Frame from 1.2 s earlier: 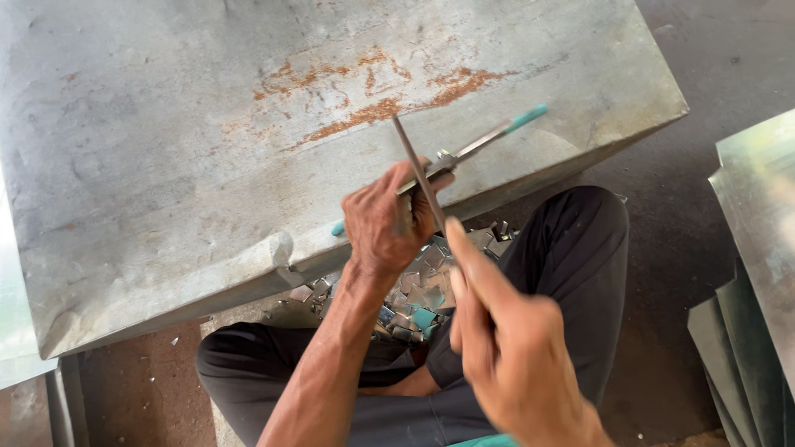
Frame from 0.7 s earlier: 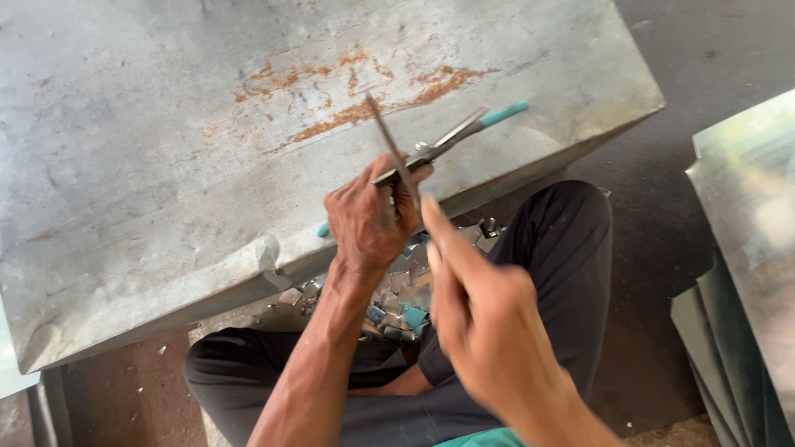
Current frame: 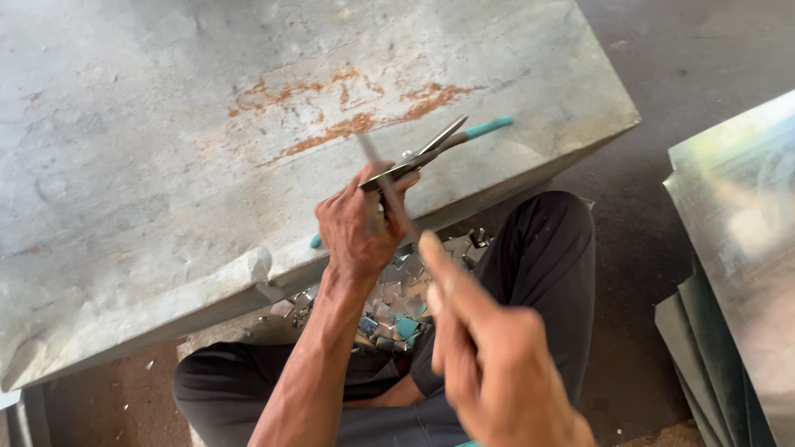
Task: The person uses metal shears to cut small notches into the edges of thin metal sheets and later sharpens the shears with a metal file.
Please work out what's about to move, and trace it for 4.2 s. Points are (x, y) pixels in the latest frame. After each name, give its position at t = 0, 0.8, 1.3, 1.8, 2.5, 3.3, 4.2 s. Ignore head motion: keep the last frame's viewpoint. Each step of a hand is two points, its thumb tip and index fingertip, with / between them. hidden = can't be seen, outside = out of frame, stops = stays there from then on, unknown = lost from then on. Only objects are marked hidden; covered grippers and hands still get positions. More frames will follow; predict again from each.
metal shears with teal handles: (407, 165) (407, 156) (434, 174) (459, 115) (323, 168) (399, 181) (399, 172)
long thin metal file: (397, 209) (454, 197) (534, 89) (645, 9) (432, 157) (397, 256) (383, 238)
left hand: (403, 181)/(397, 176) (402, 171)/(396, 169) (441, 245)/(442, 193) (445, 154)/(436, 127) (314, 181)/(311, 169) (415, 196)/(392, 199) (416, 187)/(389, 203)
right hand: (428, 295)/(424, 229) (441, 235)/(445, 191) (430, 196)/(479, 182) (523, 79)/(572, 82) (472, 251)/(450, 231) (435, 339)/(427, 287) (423, 320)/(418, 271)

